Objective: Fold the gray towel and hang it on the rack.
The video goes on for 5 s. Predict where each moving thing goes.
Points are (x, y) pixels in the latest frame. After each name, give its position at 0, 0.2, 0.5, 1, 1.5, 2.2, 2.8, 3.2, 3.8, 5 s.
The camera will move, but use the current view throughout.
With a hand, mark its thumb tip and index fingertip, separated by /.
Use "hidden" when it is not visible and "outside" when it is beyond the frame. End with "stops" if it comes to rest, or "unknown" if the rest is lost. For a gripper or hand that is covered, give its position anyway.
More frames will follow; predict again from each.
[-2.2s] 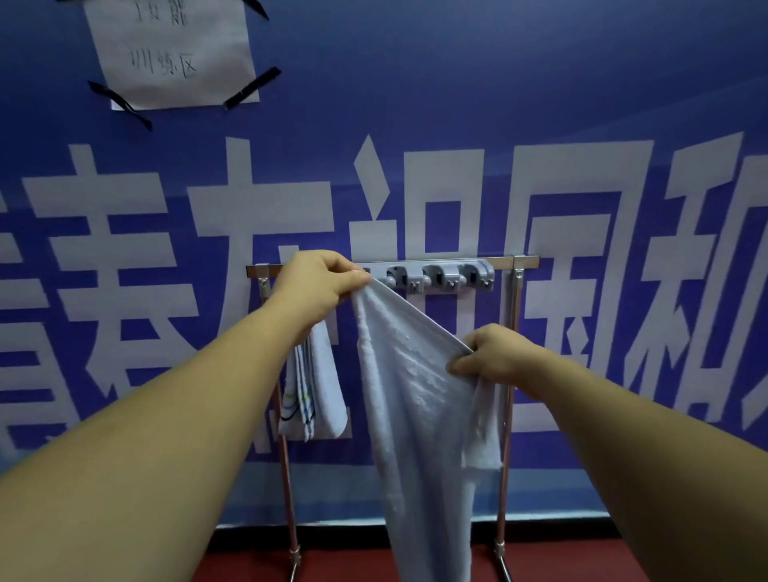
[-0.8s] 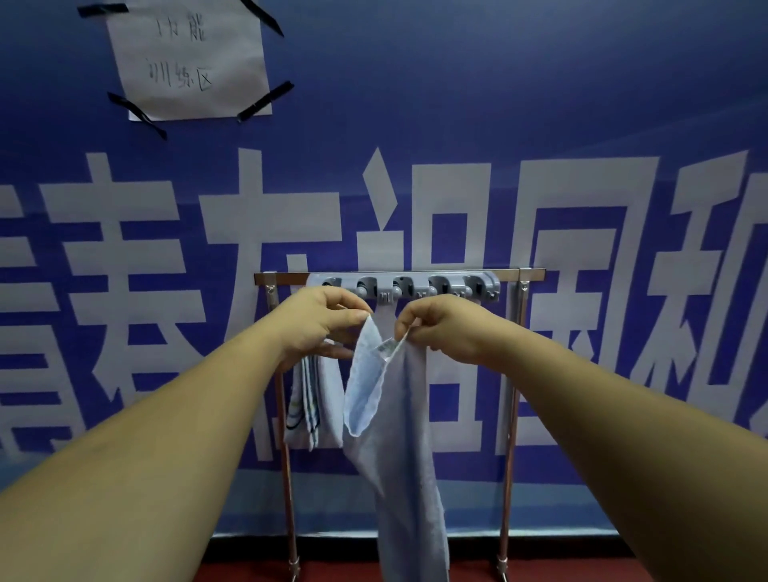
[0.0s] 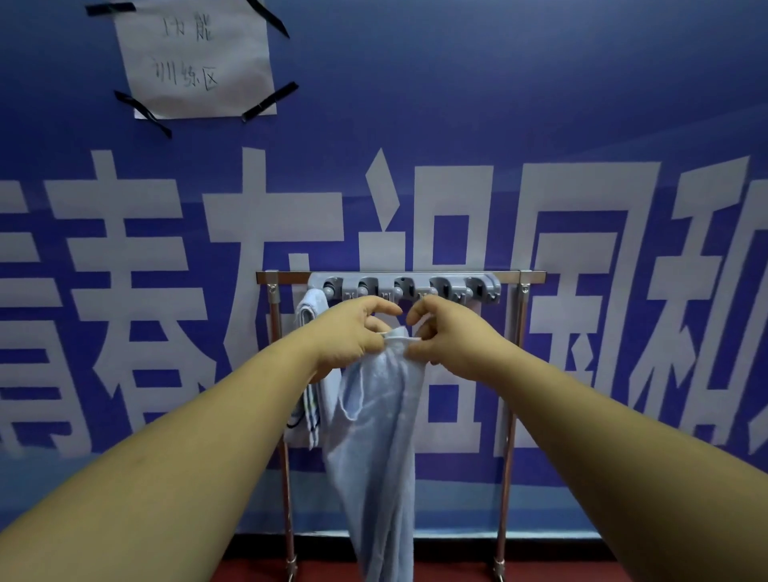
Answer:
plain gray towel: (374, 450) (361, 460) (372, 462) (360, 466) (371, 469) (363, 471) (390, 481) (373, 465) (333, 462) (366, 461)
left hand: (373, 353)/(399, 318) (366, 352)/(391, 321) (370, 363)/(384, 327) (371, 362)/(383, 333) (365, 360)/(383, 337) (368, 359)/(381, 342) (324, 425)/(334, 414) (322, 329)/(328, 323) (312, 289)/(309, 285) (318, 289)/(314, 287)
right hand: (402, 350)/(407, 324) (412, 380)/(403, 345) (385, 378)/(385, 347) (365, 369)/(384, 352) (385, 368)/(384, 354) (393, 358)/(389, 347) (408, 359)/(401, 358) (421, 327)/(419, 327) (409, 327)/(406, 326) (417, 289)/(424, 295)

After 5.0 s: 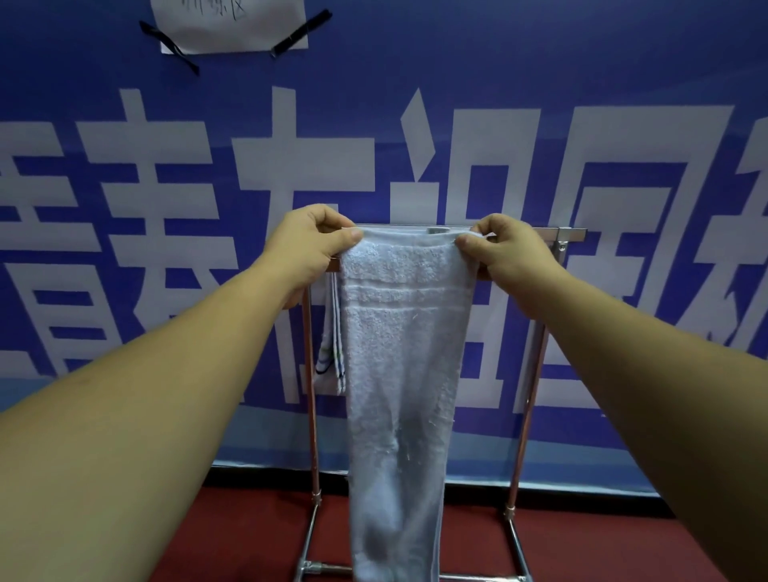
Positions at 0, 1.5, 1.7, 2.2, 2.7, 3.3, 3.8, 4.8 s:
plain gray towel: (402, 402) (401, 424) (400, 422) (405, 424) (407, 430) (401, 426) (416, 400) (419, 385)
left hand: (358, 233)/(353, 231) (380, 294)/(376, 287) (389, 293)/(382, 289) (390, 302)/(394, 295) (400, 320)/(403, 298) (382, 303)/(392, 284) (384, 269)/(384, 245) (421, 309)/(428, 305)
right hand: (459, 236)/(466, 243) (440, 305)/(429, 317) (433, 324)/(415, 314) (400, 304)/(409, 309) (401, 310)/(422, 311) (424, 301)/(431, 294) (429, 259)/(433, 248) (444, 215)/(453, 210)

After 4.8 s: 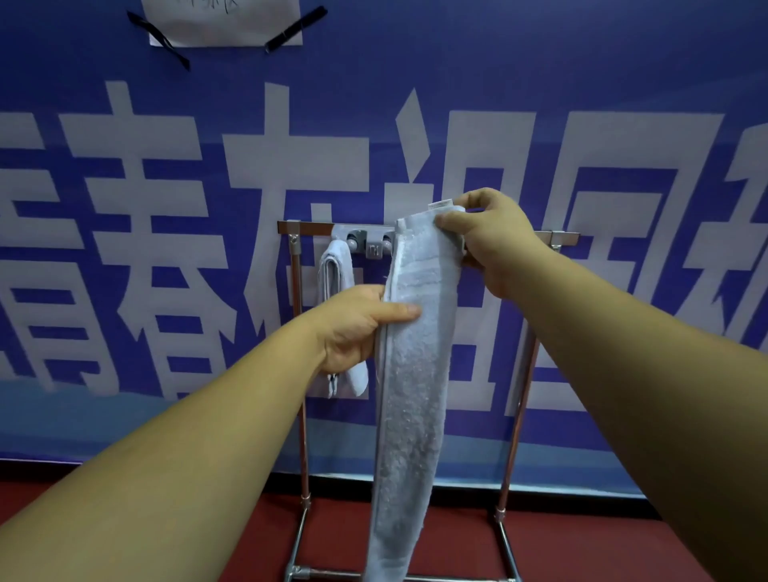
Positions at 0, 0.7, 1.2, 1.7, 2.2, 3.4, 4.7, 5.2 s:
plain gray towel: (413, 390) (398, 375) (433, 371) (453, 396) (446, 367) (440, 365) (403, 323) (389, 308)
left hand: (416, 313)/(423, 308) (382, 282)/(385, 269) (356, 291)/(342, 306) (427, 359)/(431, 355) (388, 337)/(386, 332) (431, 350)/(418, 341) (391, 289)/(394, 296) (385, 275)/(385, 283)
right hand: (440, 217)/(449, 213) (397, 343)/(390, 336) (412, 334)/(400, 330) (449, 374)/(428, 374) (461, 369)/(444, 364) (457, 351)/(451, 355) (412, 286)/(403, 296) (393, 271)/(389, 275)

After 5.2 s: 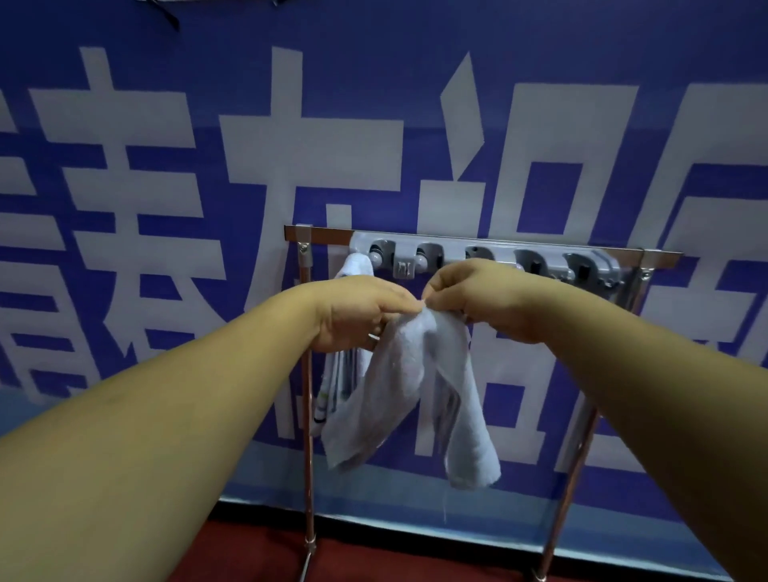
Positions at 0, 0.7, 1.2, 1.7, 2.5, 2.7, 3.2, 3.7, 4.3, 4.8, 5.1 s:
plain gray towel: (422, 348) (412, 294) (411, 296) (401, 343) (405, 327) (402, 358) (393, 372) stops
left hand: (422, 312)/(422, 322) (409, 254)/(414, 257) (390, 248)/(389, 252) (406, 283)/(398, 266) (398, 299)/(394, 274) (391, 288)/(401, 268) (363, 273)/(381, 259) (454, 342)/(416, 268) (585, 372)/(514, 278) (556, 429)/(510, 361) (523, 485)/(490, 429)
right hand: (433, 304)/(427, 310) (447, 240)/(432, 233) (427, 249)/(410, 252) (413, 287)/(420, 281) (419, 287)/(417, 274) (415, 285)/(419, 284) (440, 297)/(425, 295) (490, 314)/(517, 281) (655, 366)/(689, 307) (580, 419)/(611, 382) (554, 486)/(583, 457)

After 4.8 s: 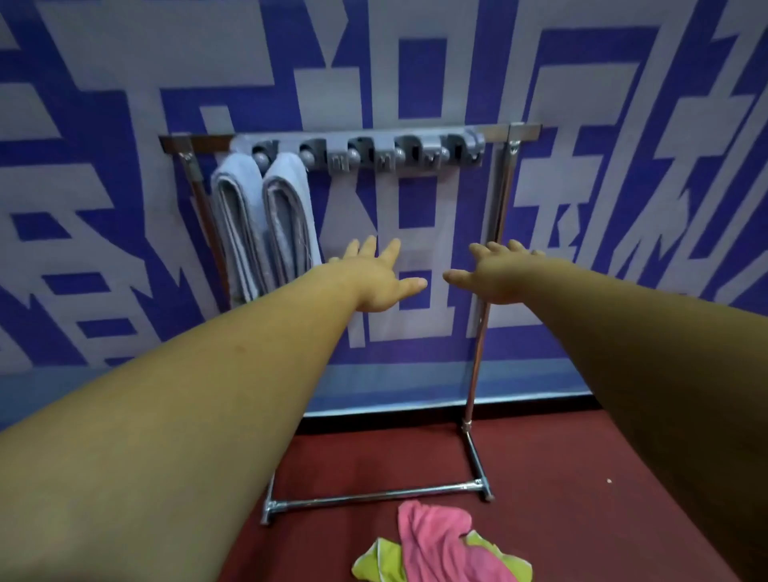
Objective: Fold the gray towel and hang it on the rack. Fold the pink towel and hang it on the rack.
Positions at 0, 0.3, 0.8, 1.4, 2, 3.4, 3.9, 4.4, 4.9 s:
left hand: (423, 279)/(392, 237) (419, 339)/(395, 306) (424, 389)/(403, 360) (432, 504)/(416, 470) (429, 544)/(419, 516) (436, 557)/(428, 546) (445, 536)/(439, 548) (437, 547)/(419, 547) (431, 518)/(429, 509)
right hand: (446, 271)/(476, 242) (445, 336)/(471, 314) (456, 386)/(478, 371) (465, 500)/(469, 508) (461, 564)/(471, 571) (442, 563)/(441, 559) (451, 561)/(440, 557) (445, 546)/(444, 542) (452, 540)/(460, 546)

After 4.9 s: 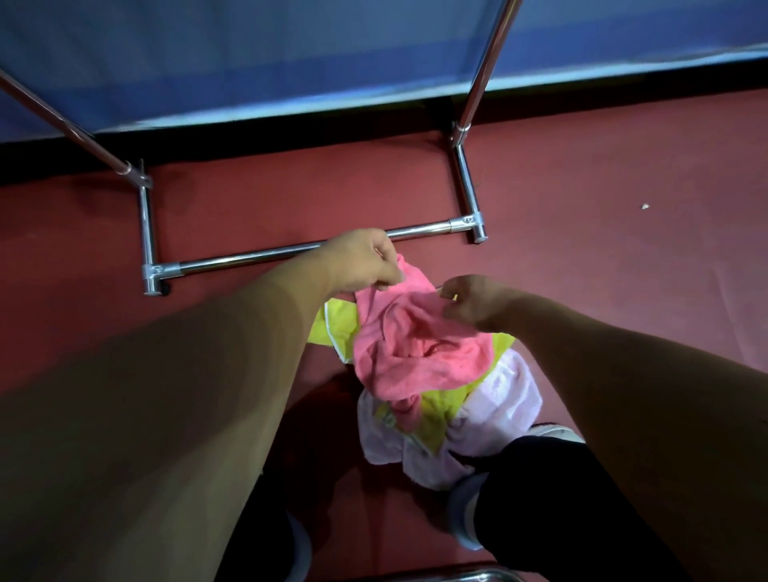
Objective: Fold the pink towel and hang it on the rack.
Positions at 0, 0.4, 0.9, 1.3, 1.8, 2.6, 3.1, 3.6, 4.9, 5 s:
pink towel: (418, 340) (433, 322) hidden hidden hidden hidden hidden hidden hidden hidden
left hand: (401, 286)/(397, 273) (429, 266)/(389, 256) unknown
right hand: (431, 309)/(443, 314) (450, 278)/(456, 265) unknown

